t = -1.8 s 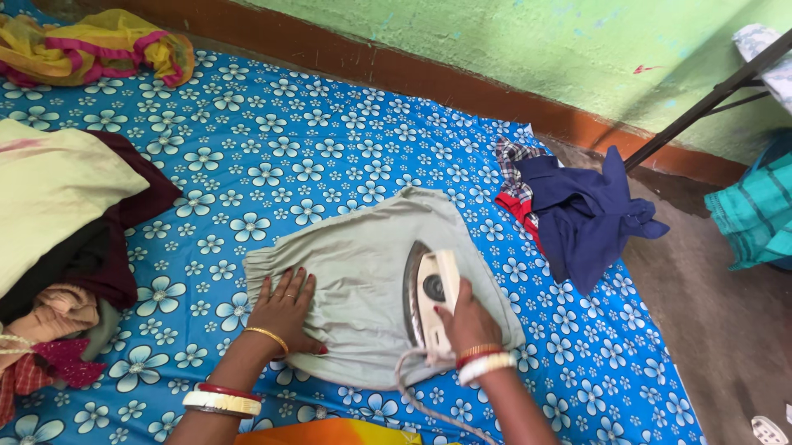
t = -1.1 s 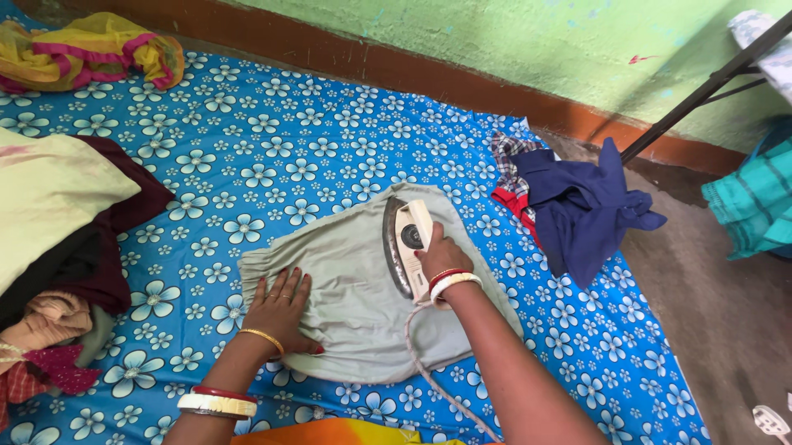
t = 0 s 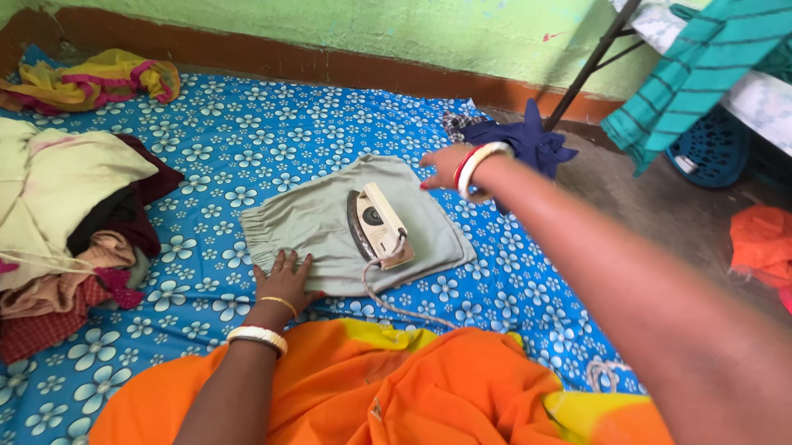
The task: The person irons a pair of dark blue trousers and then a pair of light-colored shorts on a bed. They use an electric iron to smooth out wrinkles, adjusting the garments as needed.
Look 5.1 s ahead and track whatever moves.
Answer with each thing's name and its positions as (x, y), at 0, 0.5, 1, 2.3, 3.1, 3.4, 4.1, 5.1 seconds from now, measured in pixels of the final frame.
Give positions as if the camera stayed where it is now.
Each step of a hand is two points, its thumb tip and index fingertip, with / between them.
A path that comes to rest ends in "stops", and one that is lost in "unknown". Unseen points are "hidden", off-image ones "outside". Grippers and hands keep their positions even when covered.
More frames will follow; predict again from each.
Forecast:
cream electric iron: (377, 226) (377, 226) (377, 226) (377, 226) (377, 226) (377, 226) (375, 215) (338, 245)
left hand: (322, 295)/(310, 255) (327, 301)/(312, 261) (315, 303)/(296, 265) (355, 309)/(332, 321) (357, 298)/(345, 306) (361, 318)/(337, 323) (355, 293)/(343, 267) (340, 296)/(304, 260)
right hand: (425, 190)/(424, 165) (455, 144)/(453, 119) (406, 206)/(406, 185) (398, 256)/(400, 247) (385, 340)/(380, 339) (408, 355)/(389, 349) (377, 240)/(393, 218) (355, 257)/(369, 247)

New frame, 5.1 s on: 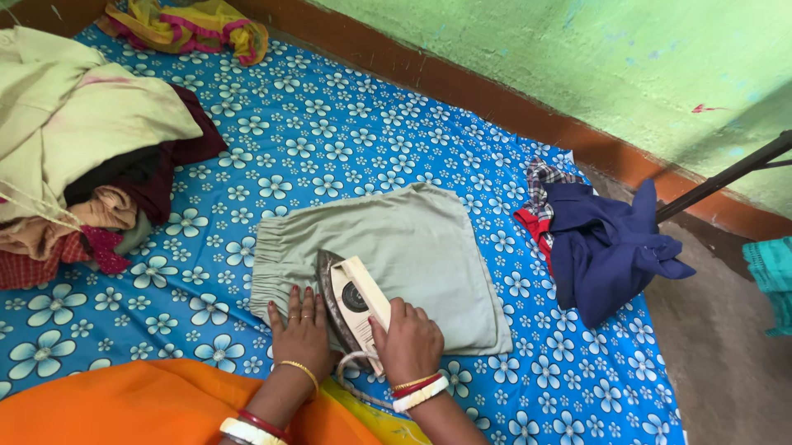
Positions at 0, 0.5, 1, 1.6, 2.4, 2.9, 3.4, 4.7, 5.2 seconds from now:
cream electric iron: (354, 307) (436, 290) (426, 294) (429, 283) (415, 258) (436, 263) (457, 281) (439, 258) (427, 236)
left hand: (341, 353)/(317, 295) (341, 351)/(326, 295) (358, 361)/(352, 307) (352, 369)/(354, 308) (384, 332)/(369, 274) stops
right hand: (372, 321)/(393, 315) (447, 298)/(470, 300) (430, 304)/(454, 305) (435, 291)/(459, 293) (419, 270)/(444, 265) (444, 270)/(467, 269) (458, 287)/(485, 287) (439, 266)/(465, 264) (430, 244)/(455, 241)

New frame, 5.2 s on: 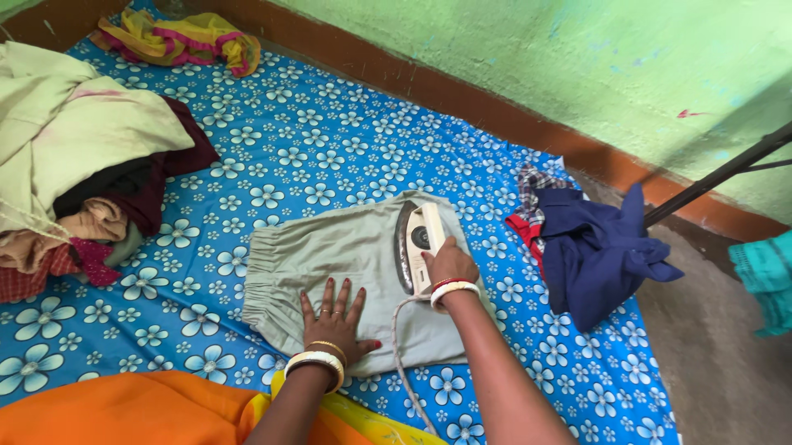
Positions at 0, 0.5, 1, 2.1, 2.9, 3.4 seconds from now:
cream electric iron: (421, 246) (447, 284) (462, 273) (433, 305) (431, 308) (480, 300)
right hand: (424, 254)/(448, 250) (456, 293)/(480, 292) (465, 283)/(495, 277) (445, 316)/(468, 311) (441, 316)/(465, 315) (487, 306)/(511, 310)

